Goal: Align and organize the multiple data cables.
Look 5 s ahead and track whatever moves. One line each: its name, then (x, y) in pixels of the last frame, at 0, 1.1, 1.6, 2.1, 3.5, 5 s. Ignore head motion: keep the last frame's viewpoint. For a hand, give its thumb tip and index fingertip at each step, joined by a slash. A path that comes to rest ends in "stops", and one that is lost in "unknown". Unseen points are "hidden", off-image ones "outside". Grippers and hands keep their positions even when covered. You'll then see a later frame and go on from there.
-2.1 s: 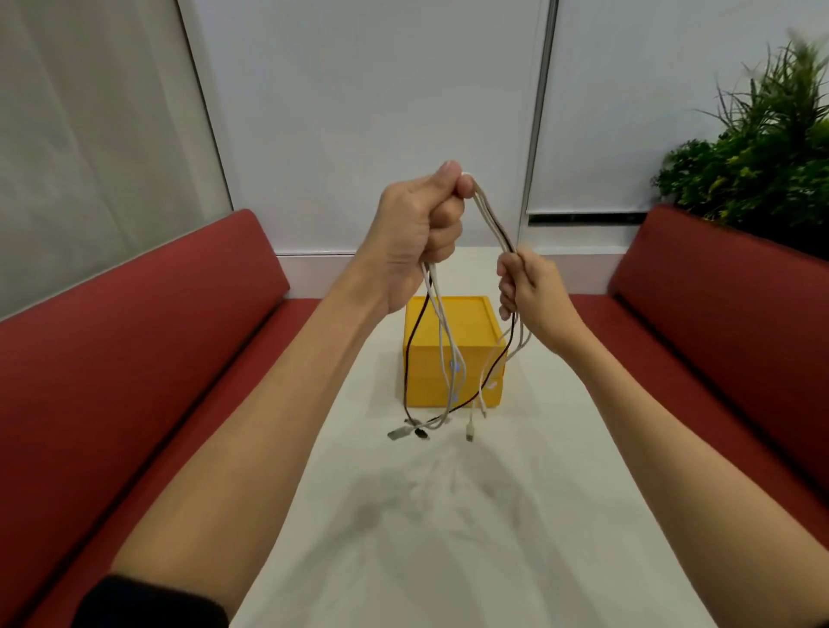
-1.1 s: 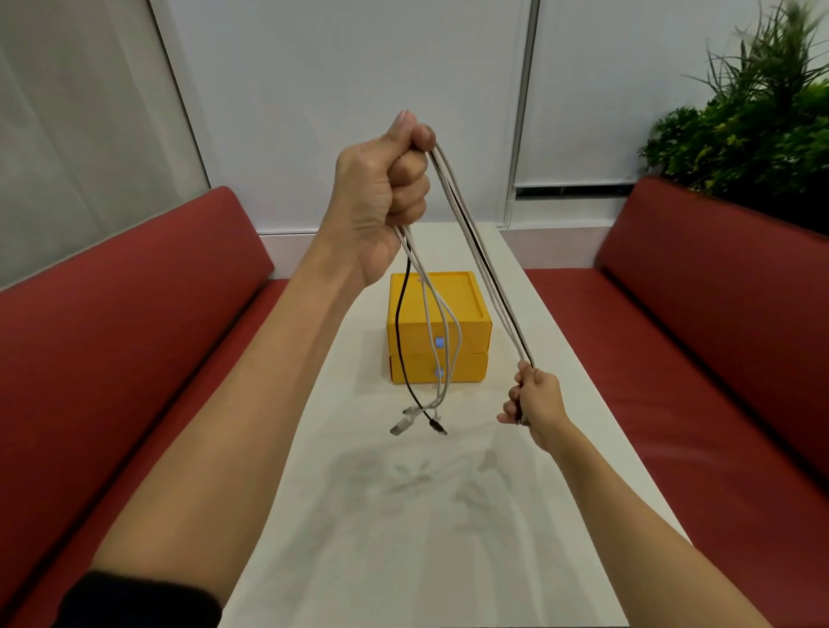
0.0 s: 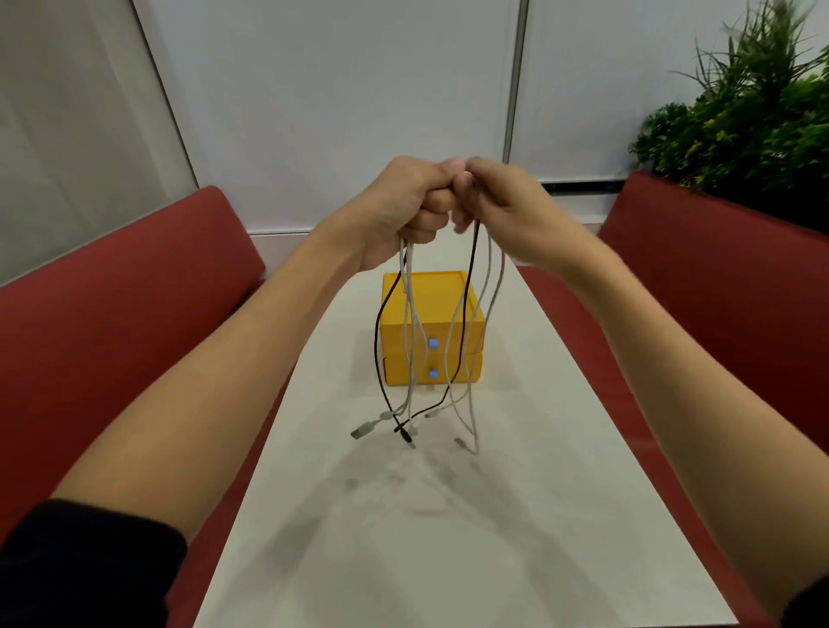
bundle of white and black data cables: (474, 233) (422, 182) (463, 166) (484, 206) (462, 242) (431, 378)
left hand: (460, 162)/(465, 193) (396, 144)/(407, 172) (436, 135)/(441, 166) (456, 169)/(451, 184) (420, 241)/(417, 259) (410, 301)/(417, 316)
right hand: (454, 180)/(446, 198) (509, 389)/(511, 390) (492, 404)/(504, 411) (468, 192)/(456, 212) (434, 267)/(421, 218) (445, 333)/(450, 331)

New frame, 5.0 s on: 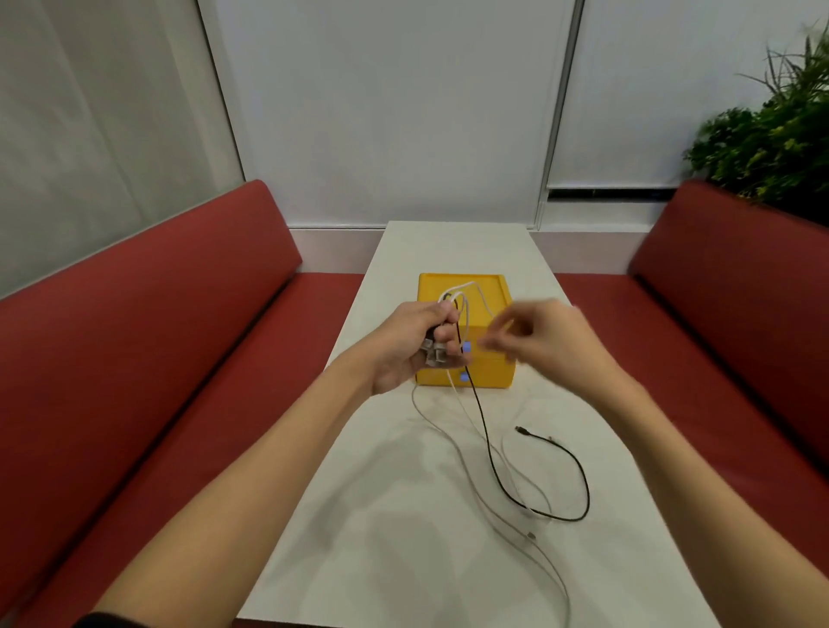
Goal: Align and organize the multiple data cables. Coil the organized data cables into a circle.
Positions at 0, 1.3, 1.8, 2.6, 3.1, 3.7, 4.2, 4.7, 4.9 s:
bundle of white and black data cables: (469, 382) (463, 231) (454, 261) (448, 283) (429, 358) (467, 335) (508, 353) (464, 290) (447, 323)
left hand: (452, 304)/(459, 319) (281, 124)/(272, 100) (251, 127)/(238, 98) (229, 108)/(214, 76) (394, 119)/(400, 114) (488, 229)/(485, 253) (470, 243)/(465, 263) (309, 197)/(293, 188) (318, 192)/(342, 200)
right hand: (485, 337)/(490, 336) (598, 329)/(575, 326) (625, 395)/(599, 394) (621, 460)/(624, 443) (591, 467)/(594, 465) (485, 223)/(466, 244) (486, 262)/(467, 262) (489, 303)/(482, 326) (472, 325)/(468, 347)

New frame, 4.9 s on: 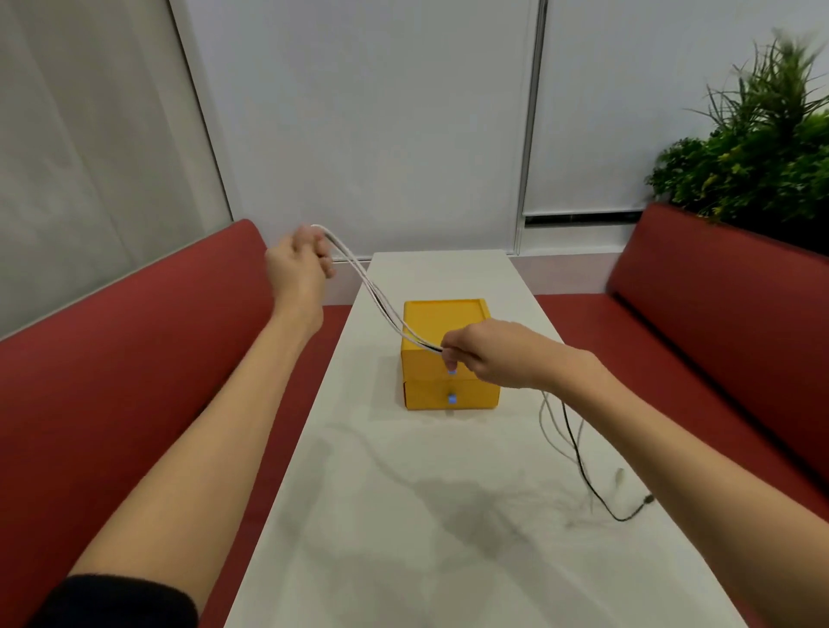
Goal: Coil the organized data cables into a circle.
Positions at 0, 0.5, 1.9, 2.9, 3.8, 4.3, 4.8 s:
bundle of white and black data cables: (427, 346) (438, 318) (461, 377) (453, 382) (457, 375) (459, 361) (459, 366)
left hand: (304, 232)/(326, 238) (425, 320)/(432, 332) (452, 340)/(446, 368) (442, 365)/(448, 369) (437, 362)/(433, 350) (449, 337)/(440, 340) (444, 359)/(444, 335)
right hand: (451, 347)/(449, 367) (461, 286)/(469, 310) (452, 329)/(458, 340) (438, 328)/(445, 353) (440, 327)/(447, 357) (442, 339)/(449, 347) (443, 343)/(443, 345)

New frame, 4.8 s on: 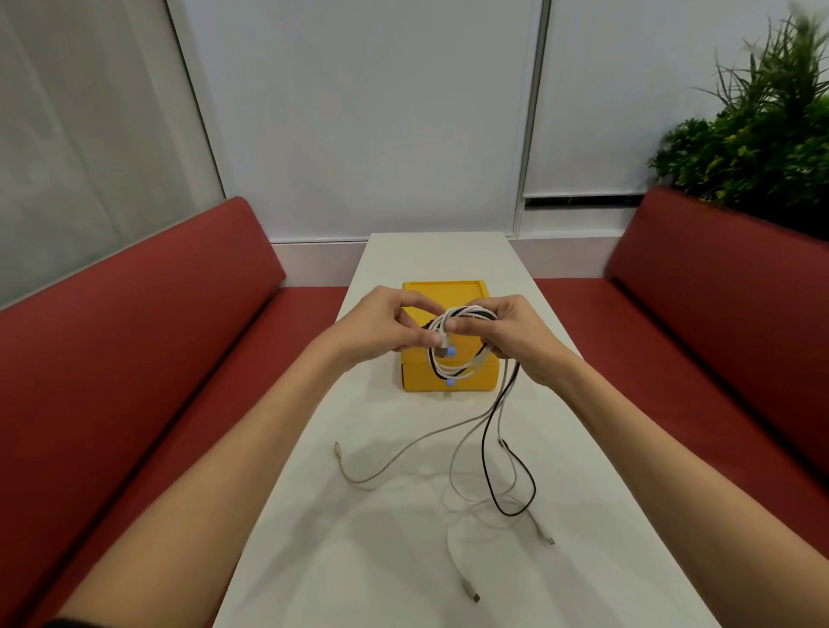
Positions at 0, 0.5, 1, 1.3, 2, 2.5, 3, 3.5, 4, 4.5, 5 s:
bundle of white and black data cables: (461, 347) (452, 349) (444, 358) (445, 354) (443, 377) (442, 337) (452, 339) (448, 315) (442, 322) (451, 323) (457, 343)
left hand: (446, 340)/(446, 315) (442, 335)/(441, 310) (425, 358)/(413, 352) (429, 358)/(420, 345) (451, 376)/(459, 331) (427, 297)/(433, 323) (422, 309)/(445, 322) (423, 288)/(431, 309) (429, 286)/(438, 306) (441, 289)/(448, 308) (442, 318)/(441, 340)
right hand: (446, 323)/(445, 325) (440, 335)/(438, 332) (425, 347)/(433, 351) (428, 343)/(447, 356) (419, 344)/(435, 371) (458, 322)/(446, 321) (467, 318)/(451, 323) (462, 277)/(442, 290) (453, 292)/(441, 303) (480, 323)/(483, 331) (469, 351)/(469, 336)

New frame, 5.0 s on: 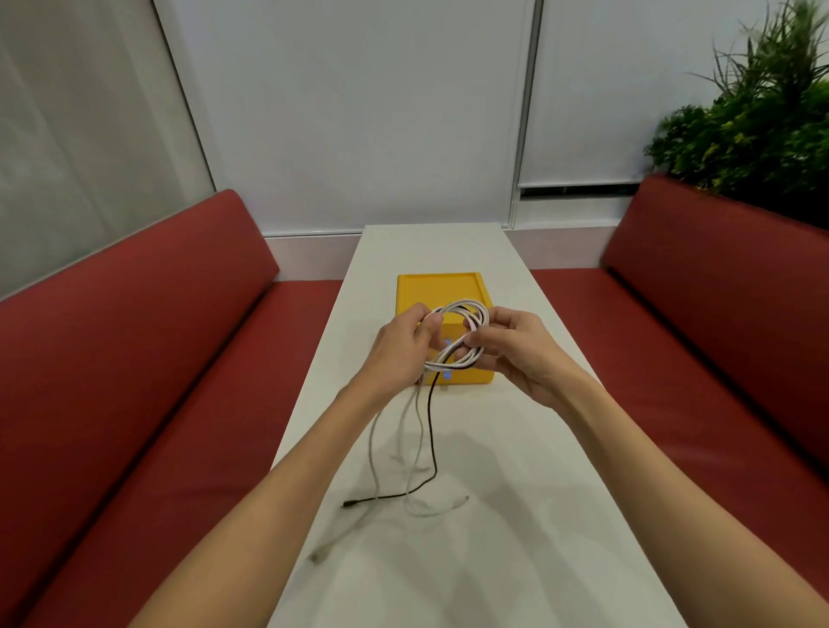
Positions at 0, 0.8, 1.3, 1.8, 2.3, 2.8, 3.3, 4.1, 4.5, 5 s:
bundle of white and black data cables: (453, 337) (457, 338) (449, 335) (422, 301) (431, 323) (437, 369) (441, 303) (435, 365) (431, 388) (442, 377)
left hand: (437, 312)/(437, 334) (441, 319)/(437, 343) (403, 291)/(408, 314) (378, 264)/(386, 285) (404, 286)/(420, 302) (412, 346)/(425, 358) (407, 295)/(425, 310) (424, 328)/(436, 333) (439, 358)/(442, 376) (430, 341)/(439, 351)
right hand: (466, 345)/(465, 330) (449, 336)/(440, 355) (503, 332)/(521, 336) (501, 348)/(510, 377) (462, 355)/(467, 330) (464, 373)/(457, 367) (472, 295)/(461, 283) (454, 333)/(450, 350) (457, 353)/(449, 349) (470, 363)/(473, 370)

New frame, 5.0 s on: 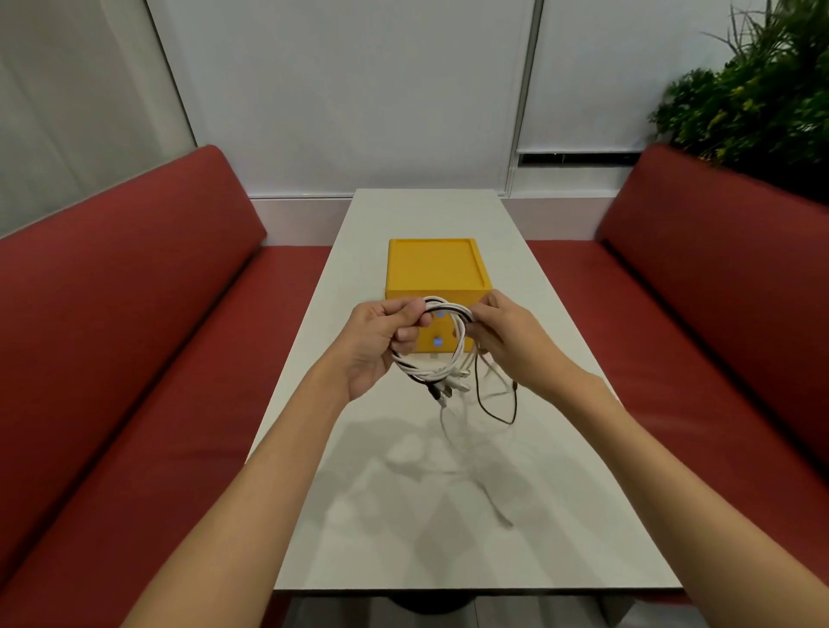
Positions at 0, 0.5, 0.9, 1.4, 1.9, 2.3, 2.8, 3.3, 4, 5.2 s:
bundle of white and black data cables: (434, 342) (444, 350) (450, 347) (448, 346) (451, 343) (431, 340) (434, 332) (444, 322) (421, 297) (443, 348)
left hand: (422, 304)/(431, 315) (439, 314)/(447, 302) (446, 312)/(454, 317) (449, 311)/(448, 301) (443, 313)/(448, 309) (419, 320)/(428, 320) (415, 310)/(425, 313) (420, 292)/(425, 289) (397, 275)/(401, 278) (431, 315)/(441, 327)
right hand: (464, 328)/(466, 336) (472, 312)/(457, 311) (478, 310)/(471, 309) (482, 329)/(468, 341) (467, 343)/(460, 318) (447, 344)/(444, 351) (453, 333)/(452, 348) (490, 317)/(495, 322) (468, 336)/(446, 352) (455, 333)/(446, 325)

